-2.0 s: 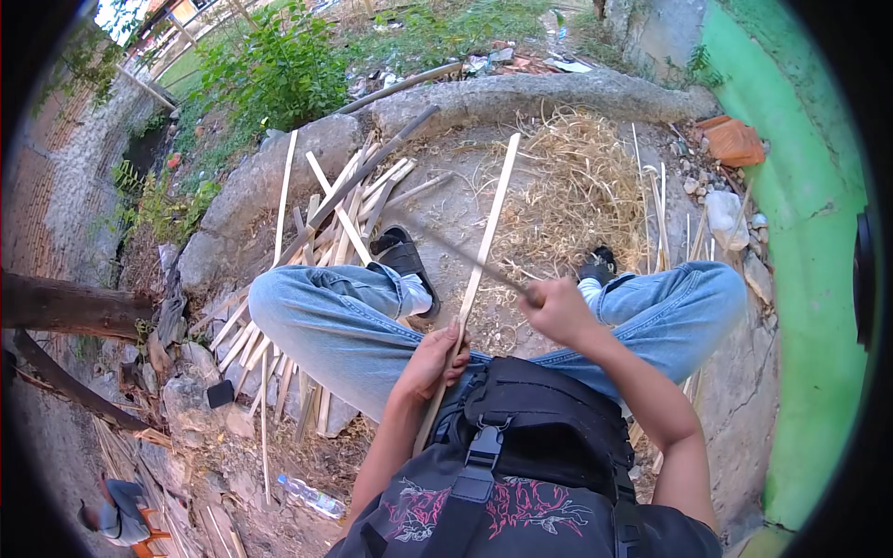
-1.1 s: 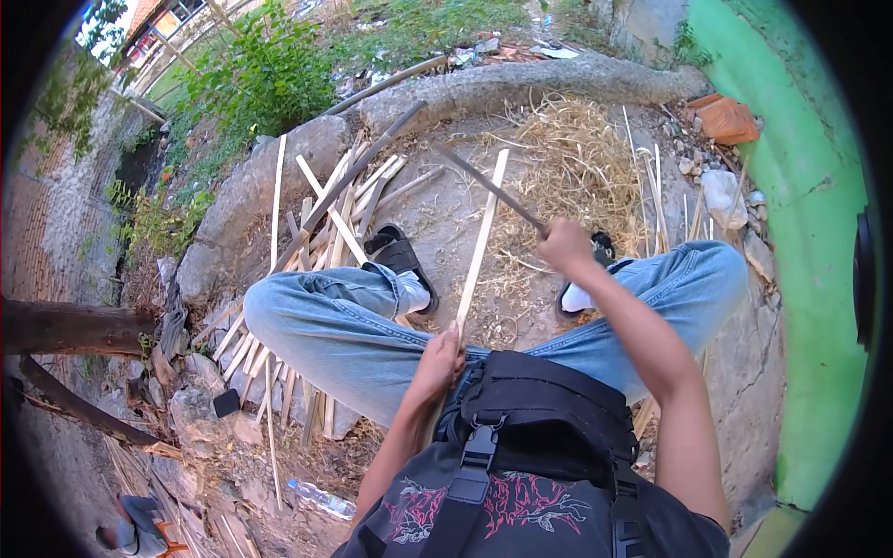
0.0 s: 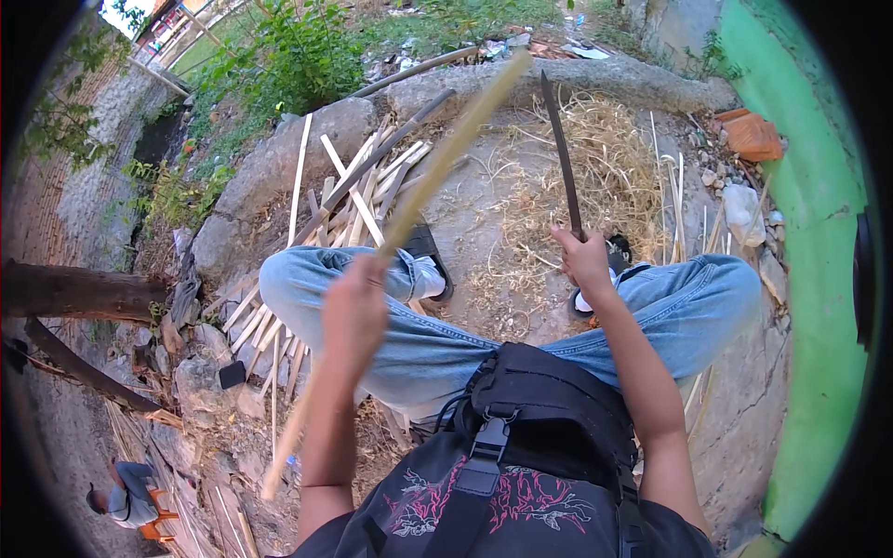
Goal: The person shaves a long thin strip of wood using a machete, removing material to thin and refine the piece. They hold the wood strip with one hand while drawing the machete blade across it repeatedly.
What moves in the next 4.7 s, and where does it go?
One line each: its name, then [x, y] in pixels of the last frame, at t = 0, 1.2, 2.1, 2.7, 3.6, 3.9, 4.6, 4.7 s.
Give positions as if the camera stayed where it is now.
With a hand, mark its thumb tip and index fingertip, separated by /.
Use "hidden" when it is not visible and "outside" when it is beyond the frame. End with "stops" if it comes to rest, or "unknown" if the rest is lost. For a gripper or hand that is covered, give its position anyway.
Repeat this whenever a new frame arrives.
long thin wooden strip: [384, 254] [423, 297] [446, 308] [471, 300] [487, 270] [484, 276] [494, 302] [488, 288]
machete with wooden handle: [564, 160] [614, 214] [616, 206] [604, 171] [462, 253] [462, 255] [564, 155] [546, 192]
left hand: [371, 263]/[372, 272] [373, 325]/[378, 321] [344, 366]/[339, 368] [300, 368]/[290, 360] [472, 280]/[482, 304] [467, 293]/[474, 318] [474, 312]/[477, 338] [471, 311]/[476, 337]
right hand: [552, 225]/[564, 245] [580, 204]/[568, 199] [573, 212]/[566, 208] [550, 197]/[545, 198] [513, 286]/[548, 295] [514, 280]/[550, 288] [573, 200]/[600, 237] [574, 197]/[598, 233]

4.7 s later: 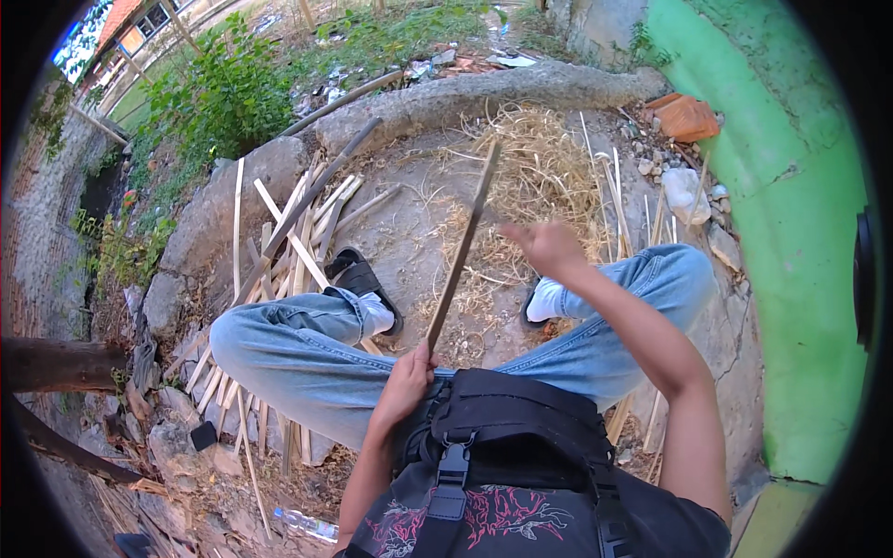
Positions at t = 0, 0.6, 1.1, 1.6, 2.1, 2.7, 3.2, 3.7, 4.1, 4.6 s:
machete with wooden handle: [486, 213] [457, 240] [432, 264] [412, 297] [445, 219] [540, 155] [422, 260] [398, 324] [473, 203] [485, 213]
left hand: [426, 343]/[435, 367] [412, 328]/[425, 355] [413, 329]/[418, 360] [411, 330]/[418, 360] [415, 336]/[421, 365] [418, 337]/[428, 368] [426, 341]/[443, 355] [424, 343]/[433, 354] [428, 342]/[430, 354] [428, 352]/[429, 363]
right hand: [515, 215]/[544, 245] [527, 225]/[540, 260] [466, 298]/[497, 303] [465, 293]/[496, 291] [476, 255]/[506, 261] [546, 181]/[548, 218] [472, 290]/[495, 294] [465, 336]/[476, 322] [518, 235]/[523, 235] [516, 242]/[522, 241]

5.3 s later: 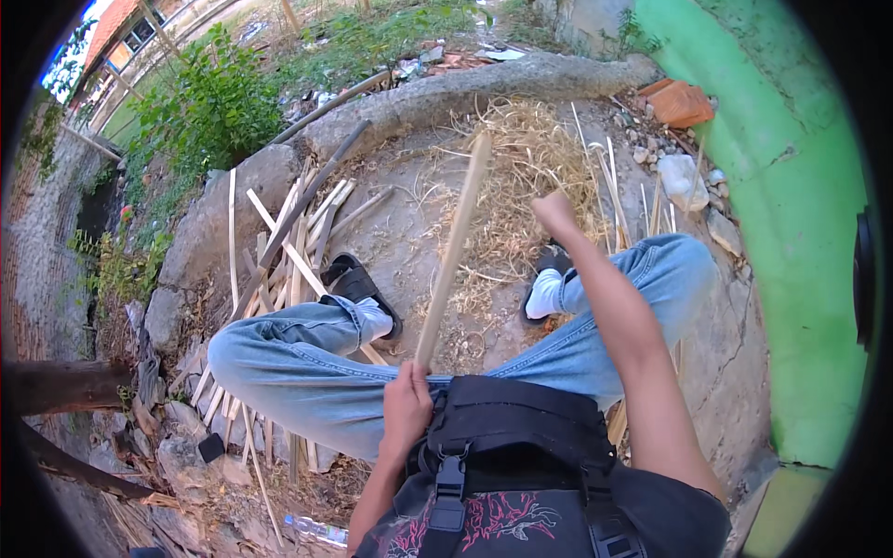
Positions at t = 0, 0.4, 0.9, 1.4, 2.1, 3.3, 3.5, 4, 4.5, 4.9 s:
long thin wooden strip: [434, 314] [412, 351] [398, 336] [424, 325] [433, 340] [427, 328] [433, 332] [437, 332] [441, 341] [450, 332]
machete with wooden handle: [490, 183] [502, 157] [465, 163] [423, 194] [437, 260] [419, 278] [417, 296] [414, 296] [452, 241] [484, 195]
left hand: [420, 364]/[422, 373] [387, 417]/[394, 430] [416, 342]/[401, 331] [425, 294]/[437, 313] [435, 310]/[450, 335] [418, 311]/[432, 343] [423, 316]/[435, 350] [431, 316]/[437, 344] [436, 319]/[443, 348] [442, 313]/[463, 340]
right hand: [532, 205]/[540, 212] [486, 192]/[484, 210] [455, 224]/[462, 235] [479, 236]/[496, 246] [490, 276]/[498, 276] [485, 292]/[496, 288] [484, 292]/[495, 291] [480, 305]/[490, 305] [498, 277]/[506, 278] [482, 238]/[486, 258]

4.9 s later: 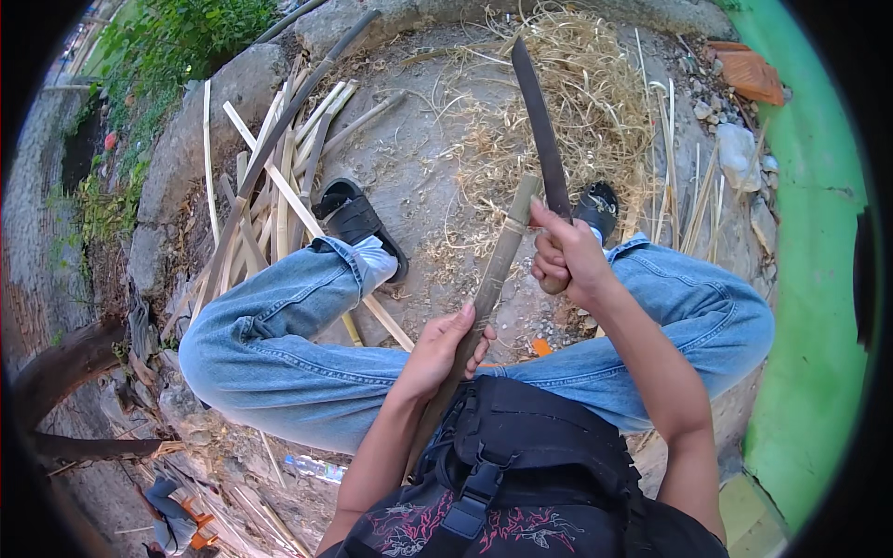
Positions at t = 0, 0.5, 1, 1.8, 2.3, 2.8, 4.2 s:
long thin wooden strip: [474, 324] [479, 324] [504, 289] [558, 268] [483, 300] [464, 303] [372, 401]
machete with wooden handle: [546, 144] [592, 127] [593, 140] [674, 155] [576, 132] [532, 112] [540, 177]
left hand: [468, 300]/[488, 333] [466, 330]/[471, 353] [456, 321]/[468, 322] [466, 370]/[460, 373] [489, 305]/[500, 318] [464, 306]/[478, 325] [368, 392]/[378, 363]
right hand: [535, 206]/[535, 232] [557, 188]/[563, 205] [558, 183]/[564, 205] [642, 151]/[642, 177] [549, 224]/[544, 250] [540, 219]/[540, 233] [517, 234]/[527, 253]

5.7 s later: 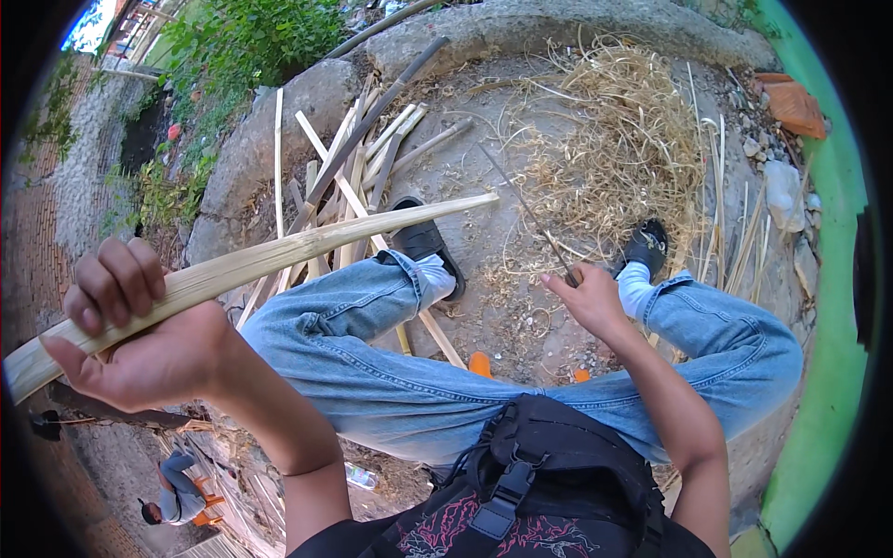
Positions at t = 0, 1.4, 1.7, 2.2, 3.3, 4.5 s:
long thin wooden strip: [209, 279] [399, 365] [402, 351] [375, 345] [351, 335] [351, 325]
machete with wooden handle: [530, 213] [442, 271] [414, 297] [415, 290] [344, 316] [390, 287]
right hand: [547, 273]/[577, 294] [542, 315]/[558, 342] [513, 355]/[533, 371] [488, 353]/[502, 372] [458, 342]/[481, 355] [484, 331]/[485, 329]

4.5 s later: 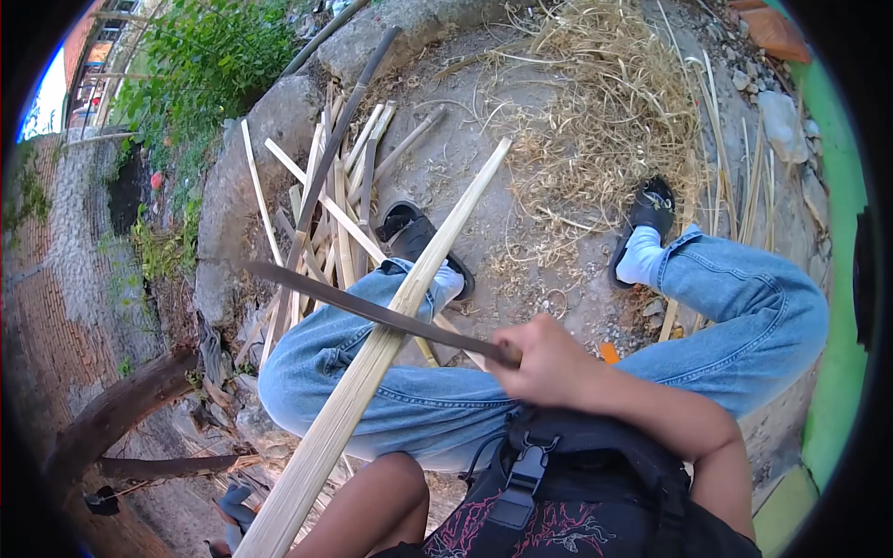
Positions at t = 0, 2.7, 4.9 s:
machete with wooden handle: [395, 319] [448, 238] [467, 240]
right hand: [497, 347]/[499, 342] [511, 309]/[514, 293] [522, 309]/[538, 255]

